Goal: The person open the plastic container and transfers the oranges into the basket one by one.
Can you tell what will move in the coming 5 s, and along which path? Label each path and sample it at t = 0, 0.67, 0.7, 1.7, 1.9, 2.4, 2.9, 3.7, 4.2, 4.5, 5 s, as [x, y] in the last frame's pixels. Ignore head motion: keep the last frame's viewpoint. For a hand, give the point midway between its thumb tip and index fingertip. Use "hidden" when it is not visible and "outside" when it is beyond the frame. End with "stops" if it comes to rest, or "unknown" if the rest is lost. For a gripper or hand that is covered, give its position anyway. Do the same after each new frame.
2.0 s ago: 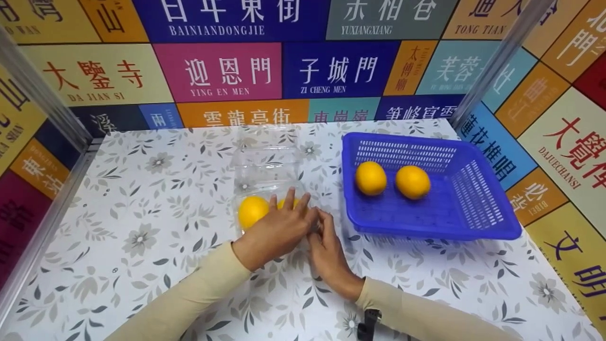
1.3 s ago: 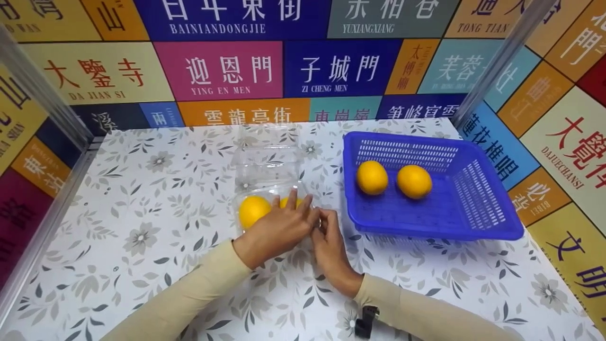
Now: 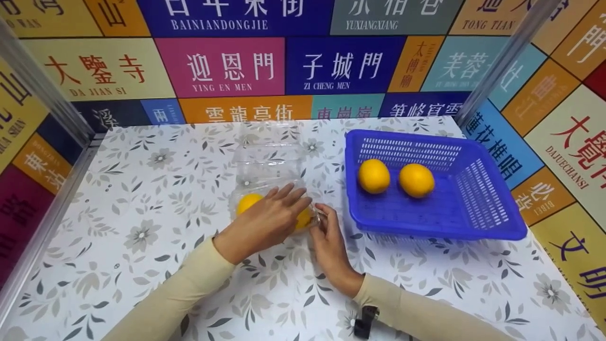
left hand: [308, 206] [270, 208] [268, 208] [229, 168] [229, 166] [237, 165] [239, 163] [238, 175] [241, 194] [243, 196] [244, 201]

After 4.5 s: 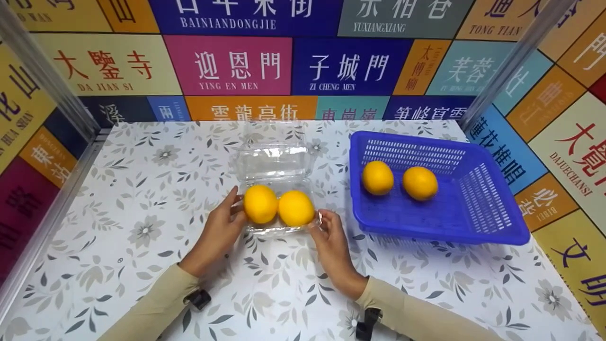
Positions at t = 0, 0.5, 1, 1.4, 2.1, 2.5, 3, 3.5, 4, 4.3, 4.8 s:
orange: [260, 204] [260, 204] [260, 204] [260, 204] [260, 204] [260, 204] [262, 217] [262, 216] [269, 209] [275, 207] [285, 211]
left hand: [247, 194] [248, 199] [250, 203] stops
right hand: [319, 214] [326, 209] [306, 215] [297, 218] [280, 220] [275, 214] [269, 213] [268, 212] [272, 206] [277, 205] [284, 210]

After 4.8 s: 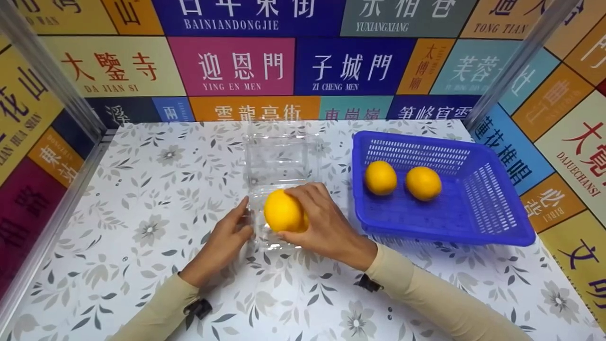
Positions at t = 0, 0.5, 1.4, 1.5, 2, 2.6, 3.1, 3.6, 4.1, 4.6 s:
orange: [283, 210] [292, 207] [307, 202] [310, 199] [321, 193] [339, 183] [351, 175] [361, 170] [369, 166] [382, 164]
right hand: [286, 209] [296, 205] [312, 199] [314, 198] [325, 189] [343, 177] [355, 168] [365, 161] [373, 156] [383, 154]

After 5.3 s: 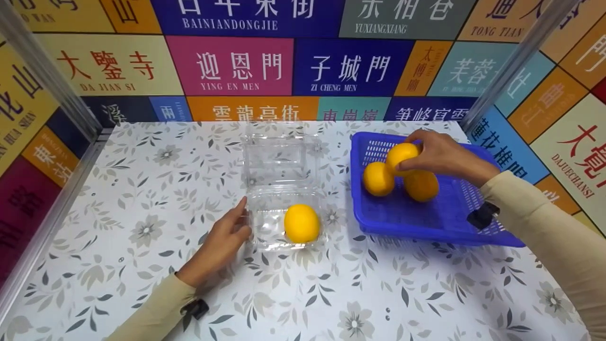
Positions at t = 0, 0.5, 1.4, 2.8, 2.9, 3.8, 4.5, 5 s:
orange: [403, 160] [422, 157] [447, 164] [453, 180] [453, 181] [459, 187] stops
right hand: [404, 152] [423, 147] [448, 155] [452, 173] [452, 171] [432, 148] [400, 154] [376, 170]

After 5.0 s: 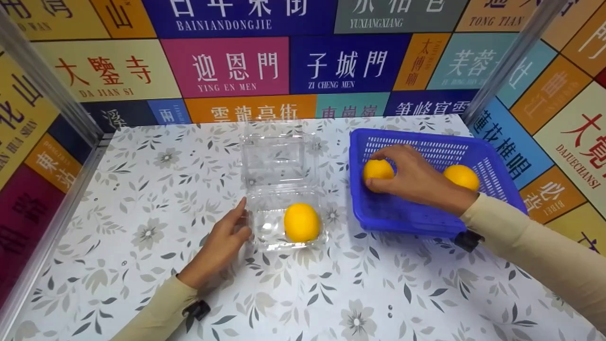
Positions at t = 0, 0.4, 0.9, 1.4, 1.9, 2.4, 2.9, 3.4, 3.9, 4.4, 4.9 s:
right hand: [374, 167] [367, 173] [358, 181] [348, 192] [337, 199] [326, 204] [316, 209] [306, 214] [302, 217] [300, 217] [296, 221]

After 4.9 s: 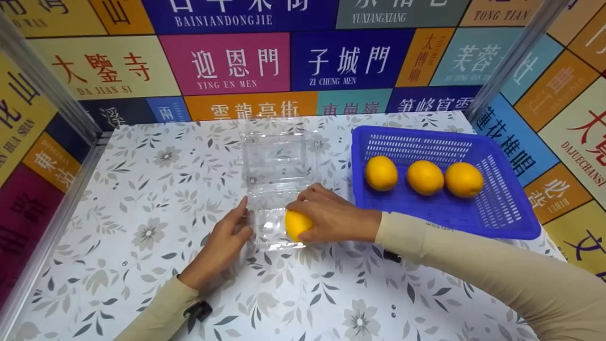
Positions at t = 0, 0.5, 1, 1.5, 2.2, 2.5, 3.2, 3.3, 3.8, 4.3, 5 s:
orange: [302, 223] [302, 222] [298, 219] [303, 209] [312, 205] [318, 201] [338, 193] [340, 193] [351, 185] [362, 178] [375, 176]
right hand: [298, 220] [299, 217] [298, 216] [306, 205] [313, 199] [319, 195] [337, 188] [339, 187] [349, 179] [361, 173] [375, 173]

